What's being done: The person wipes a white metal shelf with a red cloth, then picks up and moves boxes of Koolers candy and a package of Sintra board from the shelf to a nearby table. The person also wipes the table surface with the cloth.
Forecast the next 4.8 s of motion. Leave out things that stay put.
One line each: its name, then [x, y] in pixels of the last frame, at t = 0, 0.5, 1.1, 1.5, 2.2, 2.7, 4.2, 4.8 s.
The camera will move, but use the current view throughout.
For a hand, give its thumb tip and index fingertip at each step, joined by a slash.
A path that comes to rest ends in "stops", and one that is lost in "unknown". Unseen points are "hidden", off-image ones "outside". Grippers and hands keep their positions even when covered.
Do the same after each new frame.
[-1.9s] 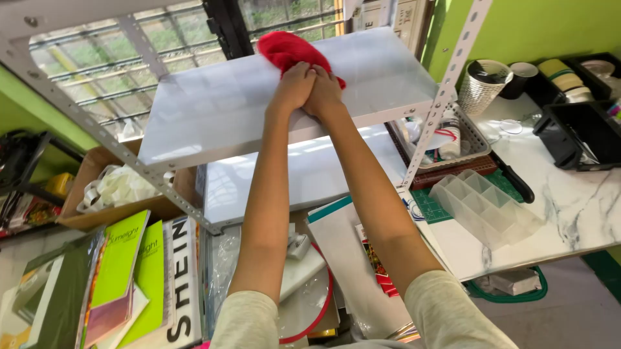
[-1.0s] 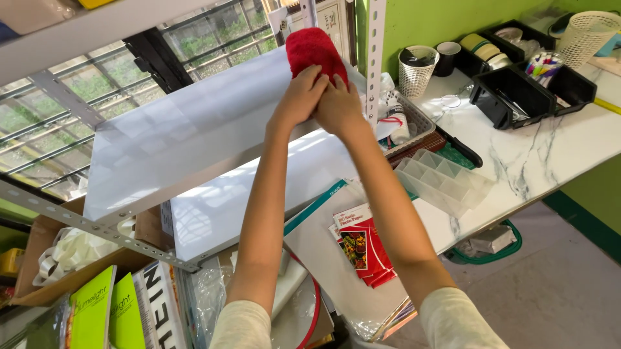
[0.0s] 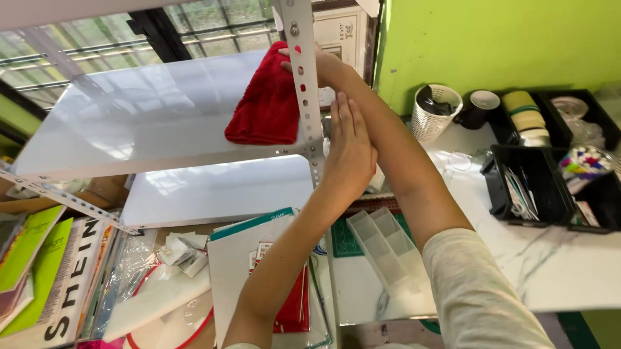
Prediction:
red cloth: [266, 101] [257, 103] [252, 107] [241, 141] [231, 154] [209, 158] [255, 106] [83, 171]
left hand: [370, 146]/[350, 103] [320, 132]/[329, 128] [287, 116]/[287, 104] [297, 108]/[297, 93] [289, 129]/[297, 119] [270, 138]/[289, 129] [246, 155]/[251, 143] [181, 180]/[179, 172]
right hand: [295, 73]/[283, 63] [292, 65]/[290, 50] [300, 85]/[304, 80] [296, 112]/[288, 94] [331, 108]/[326, 95] [318, 138]/[304, 128] [260, 102]/[283, 88] [169, 152]/[131, 138]

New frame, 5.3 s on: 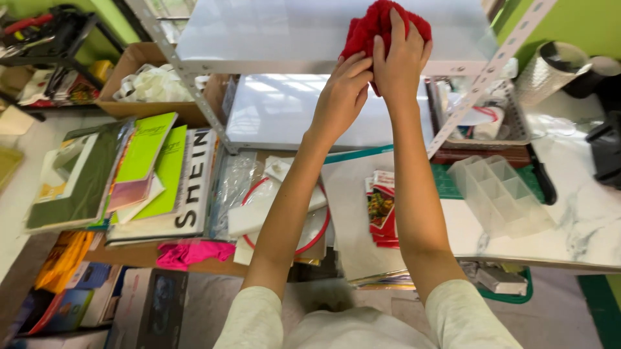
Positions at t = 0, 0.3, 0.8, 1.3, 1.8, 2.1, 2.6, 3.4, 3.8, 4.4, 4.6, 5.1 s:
red cloth: [384, 34] [269, 42] [209, 146] [314, 210] [430, 243] [436, 236] [394, 210] [407, 222] stops
left hand: [365, 84]/[371, 80] [276, 91]/[278, 84] [203, 146]/[215, 141] [317, 208]/[315, 183] [416, 240]/[423, 215] [416, 245]/[418, 203] [386, 231]/[380, 202] [355, 217]/[351, 194] [350, 200]/[346, 178] [355, 155]/[348, 124] [381, 77]/[380, 22] outside
right hand: [378, 39]/[395, 11] [272, 49]/[281, 15] [234, 154]/[216, 129] [309, 230]/[343, 191] [446, 244]/[471, 220] [452, 245]/[466, 218] [403, 242]/[411, 218] [357, 226]/[356, 197] [351, 210]/[350, 177] [355, 170]/[359, 124] [374, 95]/[394, 13] outside

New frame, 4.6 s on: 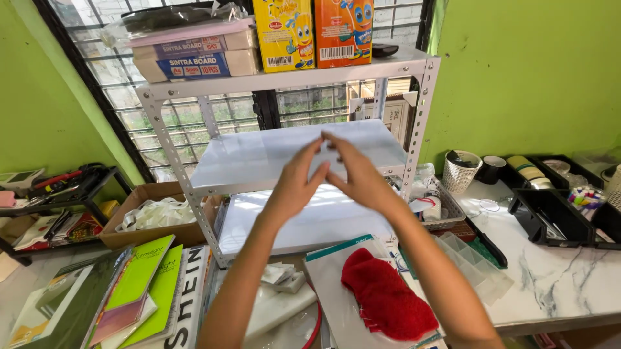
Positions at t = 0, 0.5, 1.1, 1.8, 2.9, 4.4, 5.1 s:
orange Koolers box: [343, 32] [343, 11] [342, 14] [347, 19] [354, 49] [243, 225] [30, 335]
left hand: [328, 165]/[321, 139] [338, 69]/[312, 39] [342, 64]/[317, 41] [329, 51]/[312, 45] [340, 76]/[316, 68] [236, 329]/[217, 296] outside
right hand: [325, 175]/[325, 133] [335, 73]/[361, 28] [341, 61]/[365, 37] [352, 47]/[376, 39] [402, 53]/[384, 66] [276, 304]/[278, 260] outside

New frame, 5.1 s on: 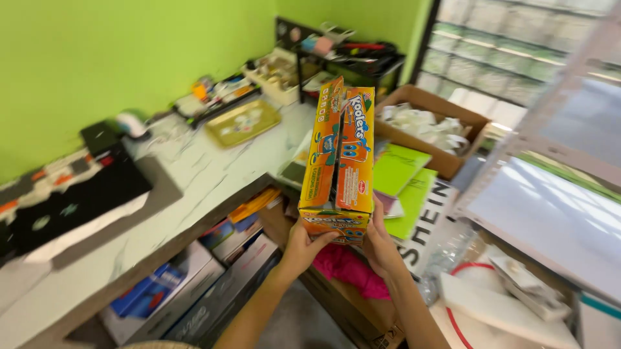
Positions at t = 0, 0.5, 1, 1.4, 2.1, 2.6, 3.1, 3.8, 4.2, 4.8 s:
orange Koolers box: [340, 160] [246, 171] [216, 176] [199, 158] [191, 167] stops
left hand: [335, 232]/[328, 211] [244, 215]/[234, 202] [208, 195]/[197, 187] [196, 170]/[181, 165] [225, 192]/[210, 185] [307, 189]/[302, 171] [501, 280]/[521, 248] outside outside outside
right hand: [370, 218]/[368, 190] [261, 189]/[261, 176] [224, 177]/[224, 174] [212, 155]/[207, 160] [221, 182]/[226, 175] [302, 186]/[311, 164] [501, 276]/[529, 251] outside outside outside

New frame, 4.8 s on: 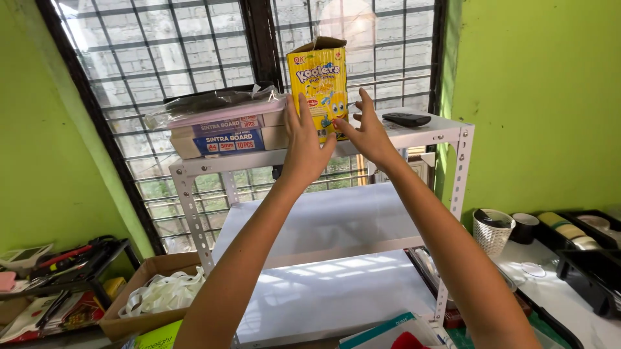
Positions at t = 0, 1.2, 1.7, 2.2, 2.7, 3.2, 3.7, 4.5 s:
yellow Koolers box: [318, 89] [338, 98] [346, 95] [350, 183] outside outside hidden outside
left hand: [334, 134]/[298, 95] [337, 120]/[310, 95] [341, 124]/[318, 85] [333, 226]/[295, 155] outside/[164, 335] outside outside outside
right hand: [335, 123]/[363, 88] [342, 117]/[371, 90] [350, 122]/[363, 86] [356, 236]/[389, 158] outside/[250, 294] outside outside outside

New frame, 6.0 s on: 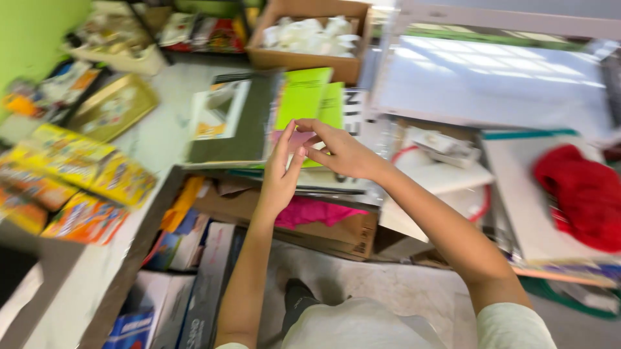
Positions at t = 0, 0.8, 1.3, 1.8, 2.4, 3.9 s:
left hand: [303, 150]/[293, 123] [620, 132]/outside outside outside outside outside
right hand: [306, 153]/[298, 124] outside outside outside outside outside

